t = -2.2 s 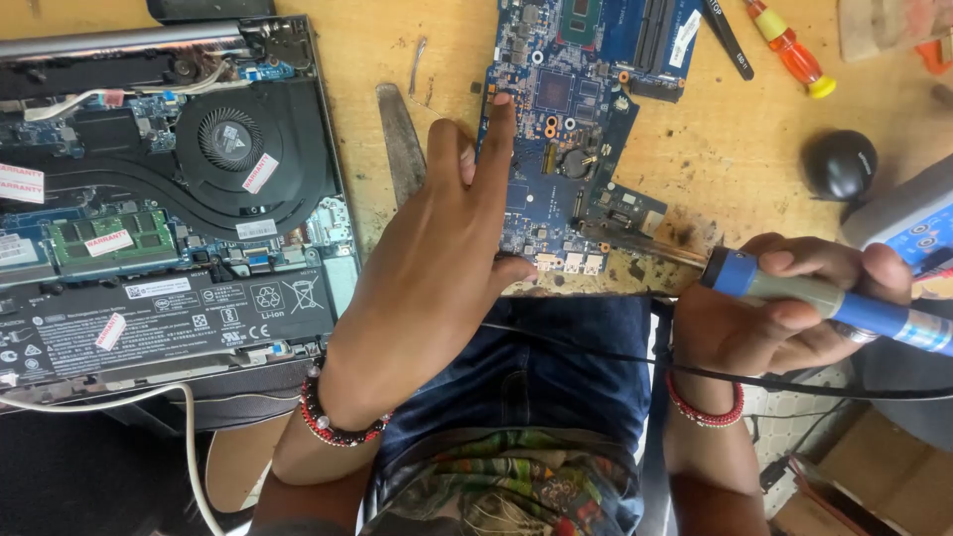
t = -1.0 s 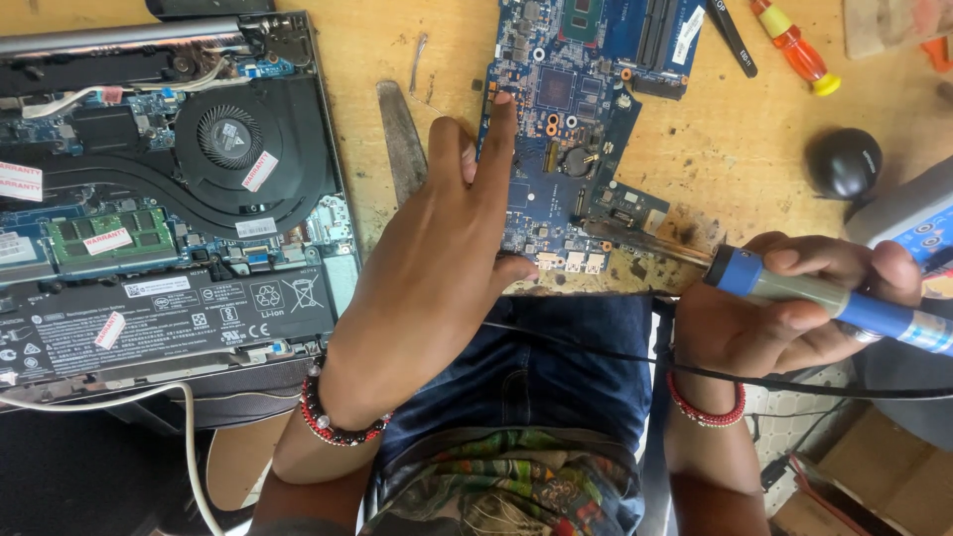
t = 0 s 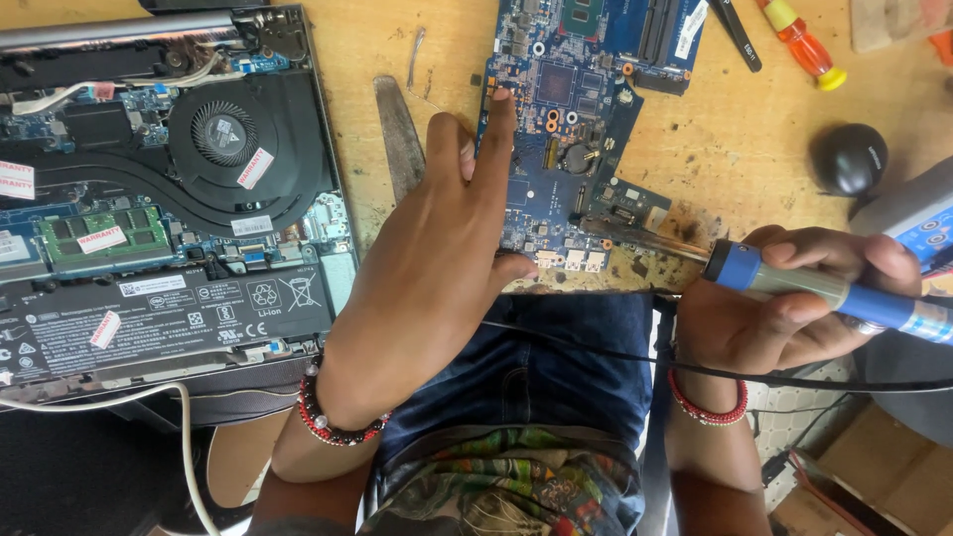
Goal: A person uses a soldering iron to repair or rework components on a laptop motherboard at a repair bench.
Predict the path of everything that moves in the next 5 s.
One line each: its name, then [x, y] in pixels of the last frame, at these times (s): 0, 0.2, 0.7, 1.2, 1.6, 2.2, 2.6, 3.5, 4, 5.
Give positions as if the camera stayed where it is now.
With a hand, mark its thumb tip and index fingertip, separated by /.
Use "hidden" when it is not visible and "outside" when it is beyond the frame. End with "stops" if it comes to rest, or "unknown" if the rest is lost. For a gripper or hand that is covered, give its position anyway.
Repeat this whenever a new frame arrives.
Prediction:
blue and grey soldering iron: [737, 266] [734, 265] [738, 263] [739, 262] [739, 262] [740, 262] [740, 263] [772, 245] [772, 227] [781, 215]
left hand: [528, 263]/[507, 103] [526, 266]/[504, 101] [528, 264]/[505, 100] [527, 264]/[505, 105] [528, 263]/[504, 101] [527, 263]/[505, 103] [527, 265]/[505, 101] [526, 262]/[504, 101] [529, 260]/[505, 105] [682, 347]/[669, 278]
right hand: [821, 304]/[886, 255] [818, 302]/[883, 251] [824, 298]/[883, 249] [829, 298]/[884, 249] [826, 294]/[884, 247] [827, 291]/[887, 247] [827, 295]/[885, 248] [845, 293]/[913, 271] [829, 293]/[889, 271] [772, 303]/[794, 278]

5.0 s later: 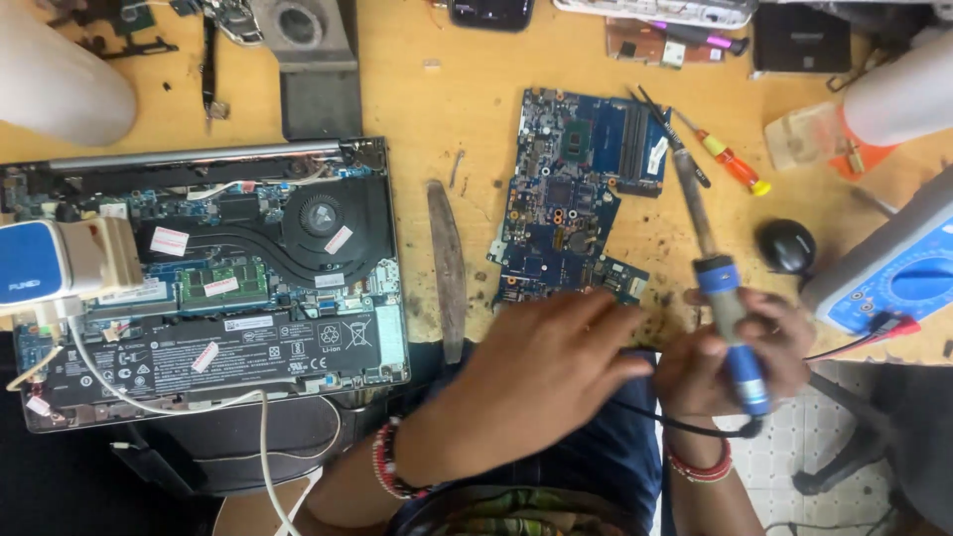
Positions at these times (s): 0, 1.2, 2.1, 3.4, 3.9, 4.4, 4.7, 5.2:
blue and grey soldering iron: [716, 277] [460, 298] [478, 278] [483, 275] [477, 280] [429, 311] stops
black tweezers: [675, 138] [675, 142] [830, 161] [824, 148] [823, 164] [623, 266] [604, 265] [597, 273]
left hand: [649, 370]/[635, 319] [497, 362]/[514, 344] [521, 336]/[529, 325] [527, 328]/[530, 325] [518, 338]/[526, 309] [492, 355]/[461, 302] [496, 354]/[478, 310] [499, 351]/[465, 292]
right hand: [717, 341]/[736, 326] [672, 163]/[677, 135] [838, 183]/[839, 177] [836, 176]/[829, 169] [861, 211]/[844, 207] [609, 272]/[600, 267] [580, 275]/[600, 261] [579, 286]/[586, 275]

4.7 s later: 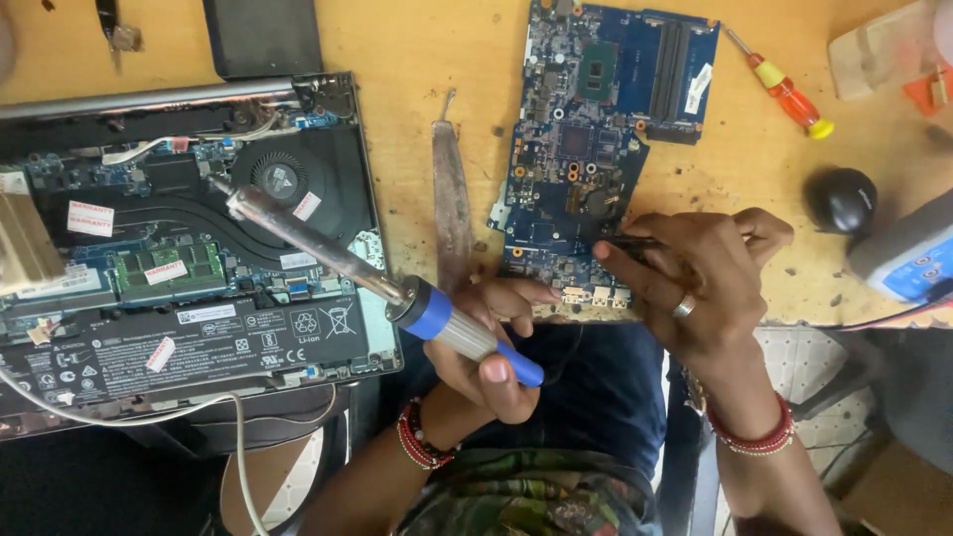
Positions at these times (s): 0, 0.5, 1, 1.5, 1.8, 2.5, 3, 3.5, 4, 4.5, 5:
blue and grey soldering iron: [426, 311] [427, 305] [435, 295] [439, 291] stops
left hand: [503, 360]/[480, 305] [506, 356]/[464, 286] [511, 347]/[485, 273] [514, 344]/[499, 278] [515, 343]/[503, 284] [517, 338]/[504, 287] [514, 338]/[503, 293] [515, 337]/[498, 280] [515, 338]/[502, 287] [515, 341]/[490, 268] [516, 339]/[490, 267]
right hand: [599, 250]/[626, 235] [597, 262]/[608, 251] [606, 266]/[603, 253] [607, 267]/[604, 250] [610, 263]/[600, 252] stops

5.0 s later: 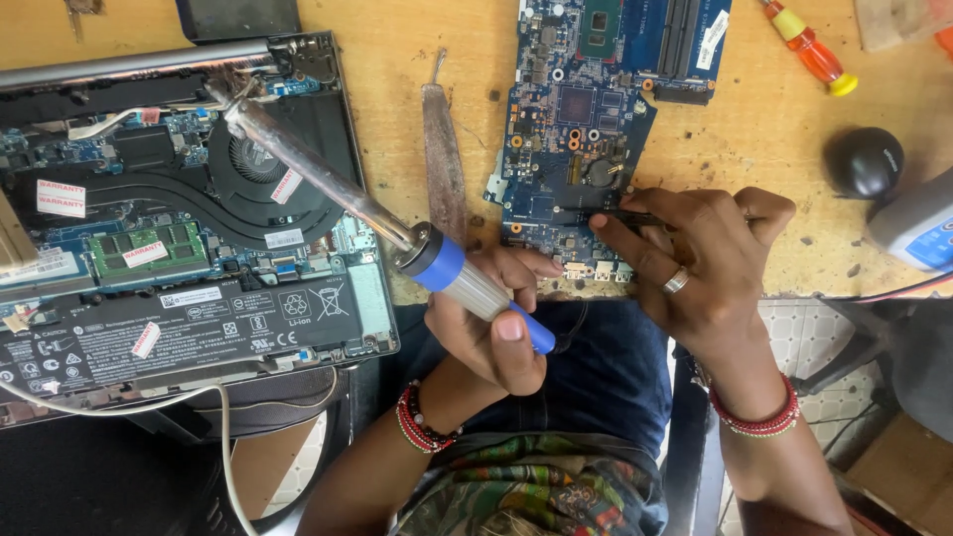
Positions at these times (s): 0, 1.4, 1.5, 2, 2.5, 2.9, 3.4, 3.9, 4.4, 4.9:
left hand: [516, 316]/[488, 241] [514, 316]/[482, 238] [516, 316]/[488, 241] [517, 315]/[491, 242] [518, 316]/[488, 239] [518, 315]/[480, 236] [520, 314]/[479, 234] [520, 316]/[479, 235] [520, 314]/[480, 234] [519, 315]/[500, 260]
right hand: [612, 222]/[599, 222] [622, 215]/[598, 218] [615, 222]/[598, 220] [620, 226]/[610, 231] [635, 224]/[608, 230] stops

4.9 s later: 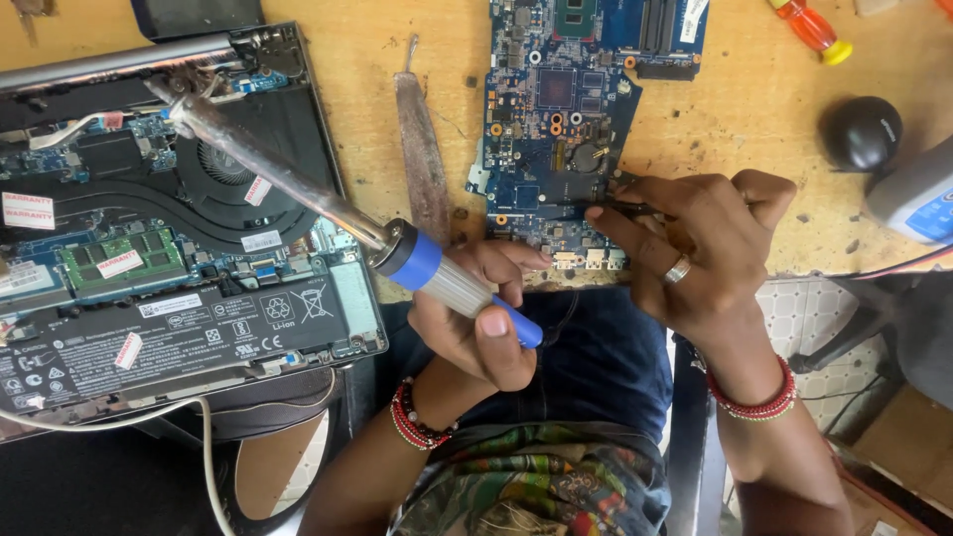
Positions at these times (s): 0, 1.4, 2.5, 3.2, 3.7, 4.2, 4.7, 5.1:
blue and grey soldering iron: [412, 259] [422, 255] [424, 253] [422, 253] [423, 245] [385, 288] [397, 275] [400, 273]
black tweezers: [622, 207] [615, 215] [617, 217] [615, 213] [623, 217] [618, 217] [608, 216] [605, 218]
left hand: [501, 311]/[482, 254] [506, 306]/[488, 246] [507, 306]/[479, 234] [507, 305]/[494, 252] [504, 309]/[500, 257] [476, 338]/[458, 266] [482, 330]/[480, 290] [487, 327]/[482, 288]
right hand: [620, 207]/[596, 219] [610, 221]/[585, 223] [598, 219]/[602, 223] [604, 210]/[587, 219] [647, 221]/[589, 228] [636, 219]/[586, 228] [601, 218]/[585, 223] [588, 221]/[606, 230]

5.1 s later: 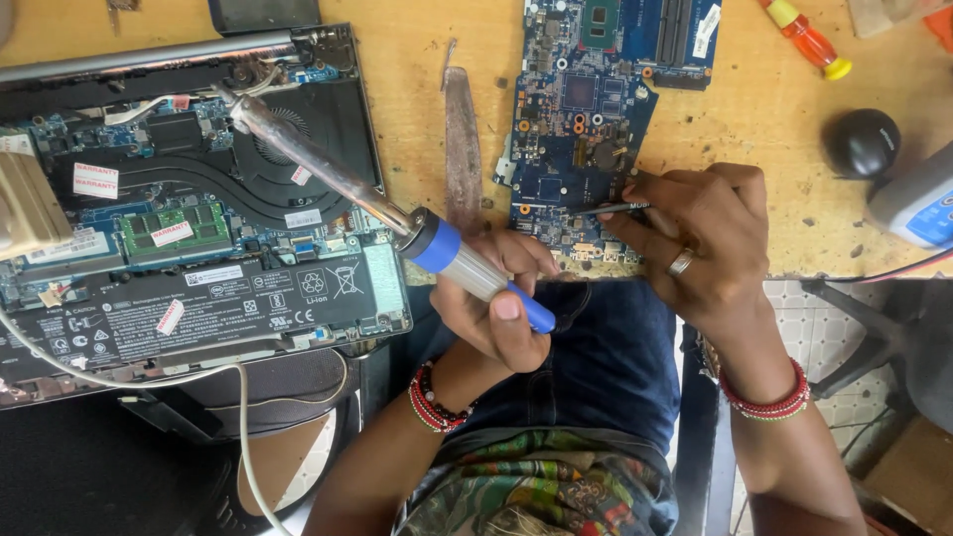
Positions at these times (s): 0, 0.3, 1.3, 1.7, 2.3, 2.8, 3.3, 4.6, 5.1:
blue and grey soldering iron: [435, 244] [434, 244] [438, 233] [437, 228] [438, 220] [441, 220] [442, 219] [460, 251] [460, 355]
black tweezers: [622, 207] [622, 212] hidden hidden outside outside outside [747, 154] [659, 189]
left hand: [514, 295]/[508, 264] [513, 296]/[508, 261] [515, 289]/[513, 247] [516, 287]/[519, 238] [518, 287]/[519, 248] [519, 285]/[516, 239] [516, 278]/[515, 231] [548, 311]/[545, 267] [479, 416]/[443, 360]
right hand: [606, 210]/[624, 218] [607, 219]/[617, 225] [858, 142]/[813, 161] outside outside outside/[937, 32] outside/[946, 45] [770, 157]/[762, 154] [723, 208]/[661, 209]

